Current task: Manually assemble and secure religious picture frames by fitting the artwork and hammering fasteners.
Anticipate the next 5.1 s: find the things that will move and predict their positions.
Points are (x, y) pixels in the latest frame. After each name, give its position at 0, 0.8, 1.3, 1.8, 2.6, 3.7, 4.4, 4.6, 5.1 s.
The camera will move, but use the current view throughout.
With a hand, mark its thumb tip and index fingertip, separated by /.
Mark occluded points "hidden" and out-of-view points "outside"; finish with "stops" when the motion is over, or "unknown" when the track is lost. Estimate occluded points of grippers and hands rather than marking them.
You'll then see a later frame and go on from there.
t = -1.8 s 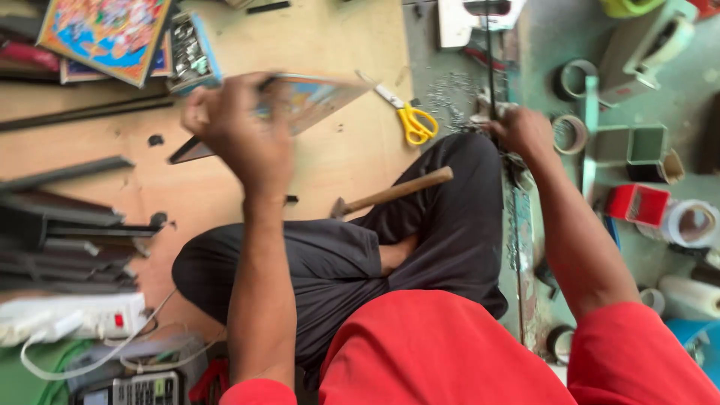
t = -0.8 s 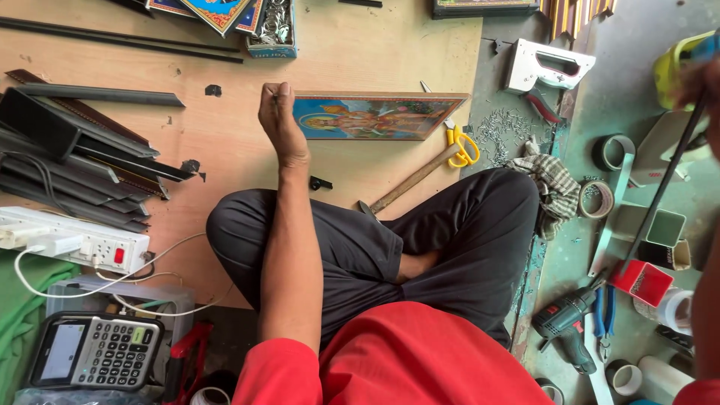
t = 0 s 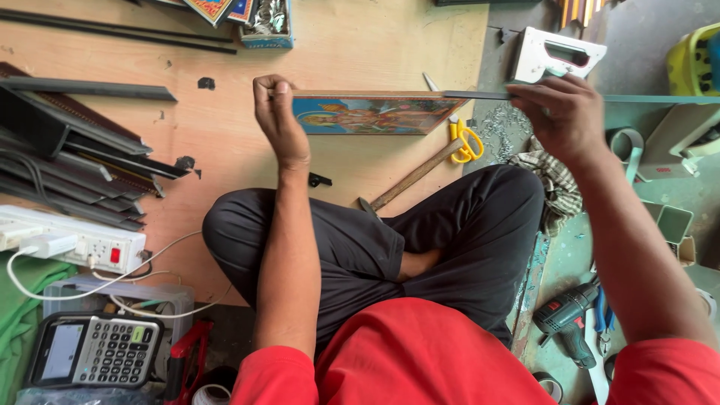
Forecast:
blue Hanuman picture board with black edging: (369, 114) (346, 117) (342, 112) (322, 112) (328, 99) (322, 106) (329, 108) (330, 110) (369, 106)
yellow-handled scissors: (459, 132) (459, 132) (459, 132) (459, 132) (459, 132) (438, 142) (455, 114) (453, 123) (453, 123)
black edging strip: (585, 97) (453, 98) (421, 90) (419, 90) (421, 76) (425, 73) (339, 92) (340, 93) (358, 88)
left hand: (281, 84)/(290, 90) (279, 85)/(293, 84) (237, 86)/(256, 93) (419, 80)/(433, 63) (431, 78)/(435, 68) (435, 66)/(430, 70) (403, 65)/(425, 31) (400, 69)/(422, 33) (355, 93)/(353, 81)
right hand: (510, 101)/(511, 95) (347, 99)/(348, 87) (414, 89)/(412, 87) (413, 92)/(414, 88) (432, 166)/(428, 156) (427, 176)/(419, 157) (457, 126)/(465, 108) (430, 95)/(435, 67) (446, 94)/(444, 75)

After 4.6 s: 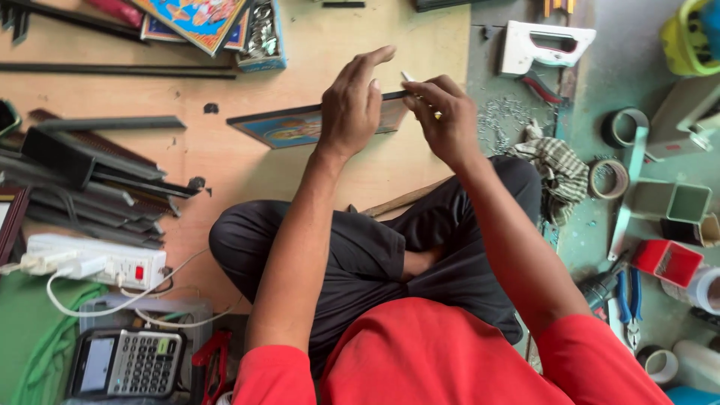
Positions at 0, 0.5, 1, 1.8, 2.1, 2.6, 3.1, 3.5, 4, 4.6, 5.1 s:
blue Hanuman picture board with black edging: (313, 125) (351, 117) (334, 128) (333, 127) (335, 124) (332, 124) (344, 123) (346, 121) (339, 118) (341, 125) (328, 125)
black edging strip: (319, 108) (338, 103) (323, 113) (331, 112) (332, 110) (329, 111) (337, 109) (336, 107) (332, 106) (332, 112) (325, 113)
left hand: (373, 81)/(388, 47) (335, 107)/(333, 97) (326, 116)/(320, 109) (329, 113)/(324, 106) (336, 112)/(333, 106) (338, 111)/(334, 108) (339, 118)/(335, 104) (334, 113)/(330, 106) (327, 112)/(323, 102) (342, 117)/(335, 108) (338, 115)/(334, 111)
right hand: (406, 102)/(408, 76) (425, 100)/(421, 82) (487, 138)/(493, 130) (341, 106)/(342, 102) (339, 104)/(337, 100) (336, 111)/(329, 104) (346, 116)/(341, 98) (367, 168)/(365, 161) (354, 160)/(351, 154) (360, 109)/(366, 108) (337, 109)/(339, 103)

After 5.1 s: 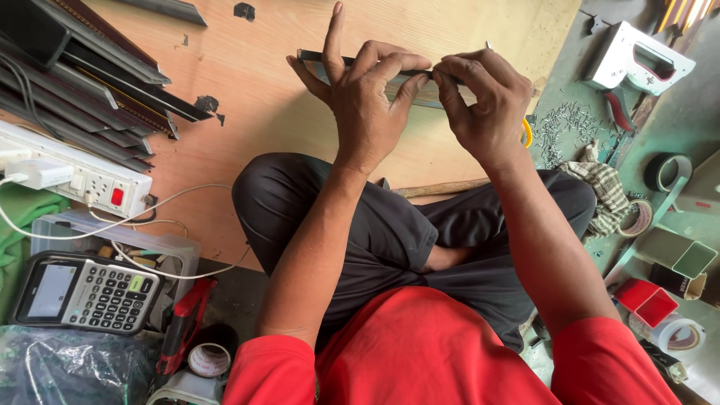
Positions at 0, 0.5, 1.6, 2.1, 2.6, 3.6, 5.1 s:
blue Hanuman picture board with black edging: (411, 88) (411, 89) (432, 93) (426, 91) (422, 93) (421, 88) (421, 52)
wooden-handled hammer: (436, 187) (436, 187) (531, 146) (522, 106) (496, 114) (501, 114) (434, 169)
black edging strip: (413, 71) (415, 75) (433, 76) (425, 78) (412, 77) (417, 71) (417, 59)
left hand: (426, 78)/(427, 72) (426, 82)/(425, 76) (433, 78)/(425, 76) (427, 80)/(424, 74) (424, 82)/(421, 79) (411, 76)/(414, 70) (440, 66)/(405, 45)
right hand: (434, 72)/(442, 66) (439, 83)/(431, 72) (522, 177)/(539, 130) (531, 134)/(529, 121) (510, 145)/(520, 108) (534, 133)/(549, 101) outside

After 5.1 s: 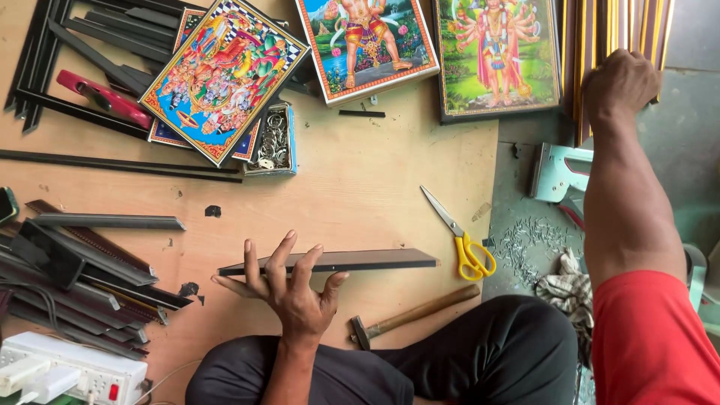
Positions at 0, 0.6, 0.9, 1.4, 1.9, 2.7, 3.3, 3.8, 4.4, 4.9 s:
blue Hanuman picture board with black edging: (332, 261) (304, 279) (295, 304) (351, 322) (352, 332) (354, 319) (333, 340) (361, 341) (355, 338) (354, 342)
black edging strip: (328, 268) (314, 271) hidden hidden hidden hidden hidden hidden hidden hidden
short black edging strip: (624, 73) (632, 237) (539, 381) (513, 361) (487, 340) (362, 299) (331, 319) (360, 321) (351, 318) (352, 323)
left hand: (346, 274)/(321, 253) (400, 283)/(381, 261) (339, 282)/(348, 271) (255, 292)/(265, 301) (261, 303)/(280, 305) (260, 307)/(270, 296) (268, 319)/(268, 311) (348, 335)/(342, 322) (340, 325)/(331, 315) (342, 330)/(335, 319)
right hand: (608, 69)/(606, 84) (639, 240)/(648, 239) (584, 395)/(602, 368) (416, 399)/(401, 397) (479, 343)/(478, 322) (283, 323)/(286, 297) (411, 319)/(401, 309) (420, 313)/(409, 303) (507, 259)/(507, 253) (538, 262)/(536, 261)

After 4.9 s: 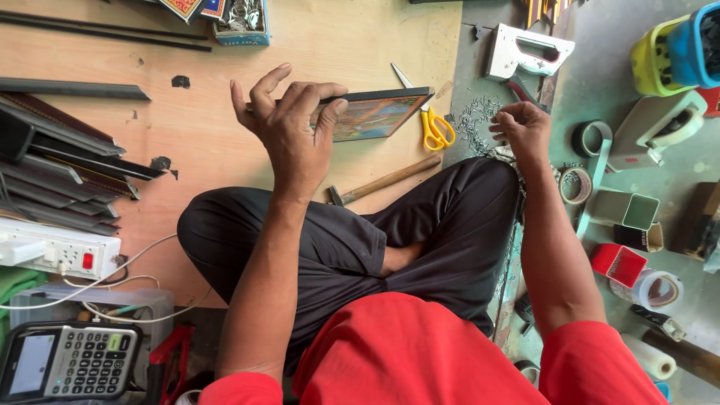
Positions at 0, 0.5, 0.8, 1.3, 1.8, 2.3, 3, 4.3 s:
blue Hanuman picture board with black edging: (360, 116) (359, 119) (351, 117) (345, 119) (363, 117) (362, 117) (362, 117) outside
wooden-handled hammer: (387, 180) (387, 180) (387, 180) (387, 180) (383, 173) (422, 186) (463, 131) (402, 158)
short black edging strip: (360, 96) (355, 102) (340, 103) (337, 106) (361, 105) (359, 105) (360, 105) hidden
left hand: (351, 101)/(343, 95) (353, 102)/(345, 97) (354, 104)/(345, 96) (358, 108)/(348, 106) (358, 105)/(351, 105) (357, 107)/(350, 107) (358, 107)/(350, 104) outside
right hand: (502, 112)/(500, 112) (388, 98)/(386, 90) (356, 96)/(360, 93) (353, 106)/(349, 98) (385, 175)/(365, 158) (444, 206)/(433, 185) (495, 149)/(496, 124) (404, 168)/(404, 156)

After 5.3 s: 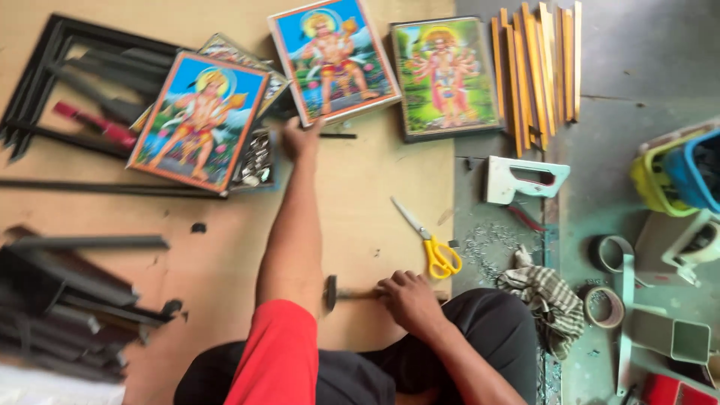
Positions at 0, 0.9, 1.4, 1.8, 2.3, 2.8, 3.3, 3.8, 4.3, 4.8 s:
wooden-handled hammer: (380, 294) (437, 305) (437, 305) (437, 305) (437, 305) (437, 305) (437, 305) (437, 305) (437, 305) hidden
blue Hanuman picture board with white edges: (334, 58) (335, 124) (333, 294) (337, 310) stops
long black edging strip: (112, 190) (112, 190) (112, 190) (5, 223) (159, 285) (318, 274) (406, 298) (507, 316) (375, 289) (373, 333)
left hand: (324, 120)/(308, 121) (270, 101)/(274, 95) (242, 213)/(238, 211) (228, 207)/(232, 202) (425, 274)/(424, 235) (394, 254)/(403, 249) (365, 265)/(370, 261) (382, 271)/(376, 269) (322, 249)/(321, 240) (353, 282)/(336, 226)
right hand: (386, 302)/(381, 286) (408, 275)/(416, 262) (401, 263)/(402, 251) (407, 264)/(412, 245) (452, 257)/(441, 254) (544, 265)/(562, 234) (643, 262)/(640, 256) (601, 280)/(589, 269) (450, 270)/(431, 255) (427, 288)/(407, 275)

